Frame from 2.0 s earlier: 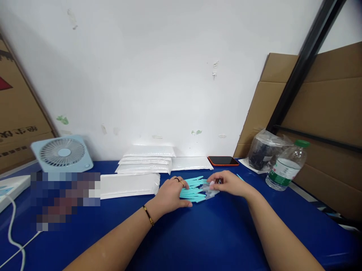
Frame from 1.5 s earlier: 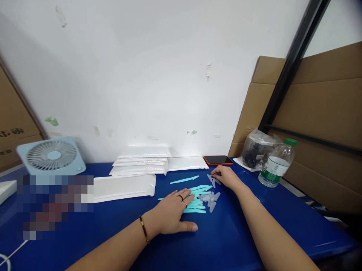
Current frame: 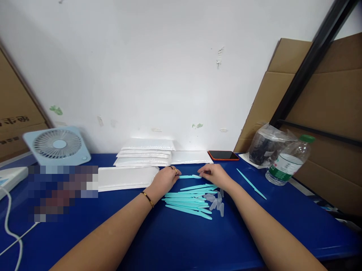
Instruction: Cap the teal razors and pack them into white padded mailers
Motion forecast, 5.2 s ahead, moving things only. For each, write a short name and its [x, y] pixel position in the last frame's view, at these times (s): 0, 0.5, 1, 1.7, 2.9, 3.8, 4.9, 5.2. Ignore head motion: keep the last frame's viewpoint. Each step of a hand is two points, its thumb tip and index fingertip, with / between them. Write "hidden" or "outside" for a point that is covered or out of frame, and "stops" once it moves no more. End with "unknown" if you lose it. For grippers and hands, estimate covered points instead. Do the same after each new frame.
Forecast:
teal razor: [196, 187] [192, 181] [190, 182] [188, 171] [187, 172] hidden hidden hidden
teal razor: hidden hidden hidden hidden [197, 183] [194, 172] hidden hidden
clear razor cap: hidden hidden [211, 173] [206, 163] hidden hidden hidden hidden
clear razor cap: hidden hidden hidden hidden hidden hidden [218, 176] [211, 180]
left hand: [179, 176]/[182, 178] [180, 180]/[180, 184] [177, 182]/[176, 185] [176, 175]/[176, 178] [184, 183]/[183, 188] [181, 176]/[180, 179] [181, 186]/[181, 187] [187, 189]/[186, 192]
right hand: [204, 173]/[200, 173] [213, 172]/[211, 171] [212, 174]/[211, 173] [212, 165]/[211, 165] [220, 179]/[218, 178] [205, 171]/[207, 169] [219, 177]/[217, 176] [212, 180]/[211, 179]

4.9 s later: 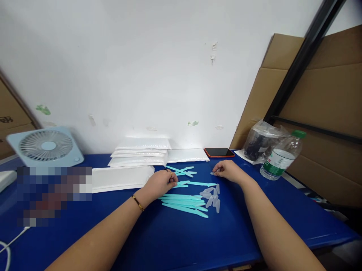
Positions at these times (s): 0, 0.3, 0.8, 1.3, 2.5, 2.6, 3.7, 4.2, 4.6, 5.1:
teal razor: [199, 184] [198, 184] [195, 181] [188, 180] hidden hidden hidden hidden hidden hidden
teal razor: hidden hidden hidden [186, 190] [185, 181] [185, 181] hidden hidden hidden hidden
teal razor: hidden hidden hidden hidden [180, 197] [180, 197] [185, 188] [187, 185] [187, 181] hidden
clear razor cap: [213, 173] [206, 177] [214, 177] [197, 179] hidden hidden hidden hidden hidden hidden
clear razor cap: hidden hidden hidden hidden hidden hidden [202, 182] [196, 184] [193, 181] hidden
left hand: [176, 185]/[177, 186] [182, 188]/[182, 190] [189, 193]/[190, 188] [181, 187]/[182, 182] [179, 182]/[179, 183] [180, 184]/[179, 183] [179, 190]/[178, 190] [181, 185]/[180, 186] [183, 184]/[182, 183] [183, 193]/[181, 194]
right hand: [214, 174]/[212, 173] [208, 177]/[206, 177] [216, 177]/[214, 177] [200, 179]/[198, 179] [197, 182]/[196, 181] [202, 183]/[201, 181] [204, 184]/[203, 182] [200, 186]/[199, 184] [195, 183]/[195, 182] [203, 188]/[202, 188]

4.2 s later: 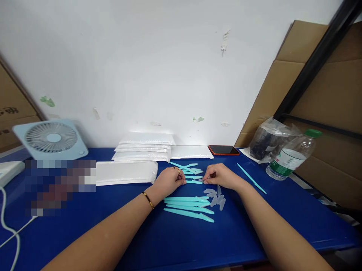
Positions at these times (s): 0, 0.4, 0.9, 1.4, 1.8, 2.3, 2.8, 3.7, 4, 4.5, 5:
teal razor: hidden hidden [191, 190] [191, 183] [191, 182] [192, 179] hidden hidden hidden hidden hidden
teal razor: hidden hidden hidden [192, 189] [192, 189] [192, 189] [191, 185] [191, 183] [193, 180] hidden hidden
clear razor cap: hidden hidden [206, 184] [206, 182] [204, 183] [200, 179] hidden hidden hidden hidden hidden
left hand: [186, 182]/[184, 183] [187, 180]/[186, 180] [188, 190]/[185, 191] [185, 182]/[183, 185] [186, 182]/[186, 184] [191, 183]/[190, 180] [184, 187]/[184, 187] [185, 184]/[184, 186] [190, 188]/[188, 185] [185, 189]/[183, 188] [184, 188]/[183, 188]
right hand: [204, 183]/[204, 181] [200, 180]/[199, 179] [208, 186]/[207, 185] [210, 184]/[209, 181] [207, 185]/[207, 184] [202, 182]/[202, 181] [212, 187]/[208, 184] [204, 183]/[203, 184] [210, 193]/[206, 191] [210, 189]/[209, 187] [207, 188]/[208, 186]

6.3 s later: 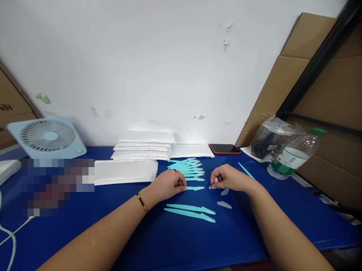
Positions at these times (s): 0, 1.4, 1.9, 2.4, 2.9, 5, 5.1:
bundle of capped teal razors: hidden hidden [186, 168] [186, 168] [186, 168] hidden [194, 181]
teal razor: [191, 208] [194, 187] [195, 182] hidden hidden hidden hidden
teal razor: [190, 215] [190, 215] [190, 215] [194, 199] [194, 195] hidden hidden
clear razor cap: [224, 204] [224, 204] [224, 204] [213, 183] [208, 192] hidden hidden
left hand: [185, 189]/[185, 189] [189, 189]/[185, 189] [193, 198]/[189, 190] [188, 202]/[185, 200] [188, 197]/[186, 198] unknown
right hand: [213, 189]/[212, 186] [209, 188]/[206, 184] [221, 199]/[217, 189] [217, 188]/[211, 189] [211, 195]/[209, 194] [182, 171]/[186, 176] [189, 167]/[192, 175]

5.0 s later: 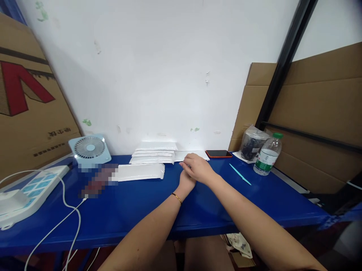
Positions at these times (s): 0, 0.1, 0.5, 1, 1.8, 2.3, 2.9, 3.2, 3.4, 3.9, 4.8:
white padded mailer: [139, 172] [139, 172] [139, 172] [139, 172] [152, 166] [170, 196] [181, 188] [180, 179] [186, 167] [192, 184] [193, 171]
bundle of capped teal razors: hidden [191, 172] [197, 174] [199, 186] [207, 177] [215, 181] [204, 180] [196, 161] [191, 147] hidden hidden
right hand: [182, 162]/[185, 167] [186, 160]/[189, 167] [201, 182]/[198, 175] [195, 202]/[197, 200] [206, 189]/[214, 187] [221, 187]/[223, 187] [208, 175]/[207, 176] [186, 165]/[190, 164] [182, 131]/[187, 131] [206, 191]/[203, 193] [199, 174]/[198, 177]

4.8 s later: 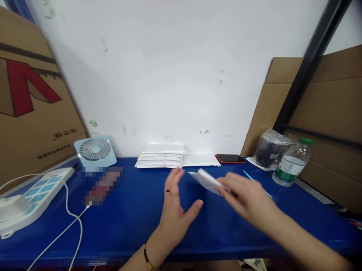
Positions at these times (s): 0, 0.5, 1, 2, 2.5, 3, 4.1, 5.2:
white padded mailer: [208, 181] [173, 146] [210, 152] [202, 156] stops
white padded mailer: hidden hidden hidden [182, 185] [189, 194] [194, 183] [144, 168] [148, 173]
bunch of teal razors: hidden hidden hidden hidden hidden [219, 193] [198, 192] [205, 194]
left hand: [195, 198]/[182, 177] [156, 149]/[151, 144] [195, 152]/[194, 145] [178, 183]/[180, 184] [173, 201]/[183, 184] [176, 179]/[187, 174] [123, 170]/[147, 156] [197, 186]/[200, 189]
right hand: [219, 189]/[216, 192] [195, 142]/[196, 145] [227, 151]/[228, 154] [209, 188]/[198, 186] [217, 189]/[204, 188] [230, 180]/[218, 174] [205, 200]/[199, 184] [218, 184]/[216, 182]

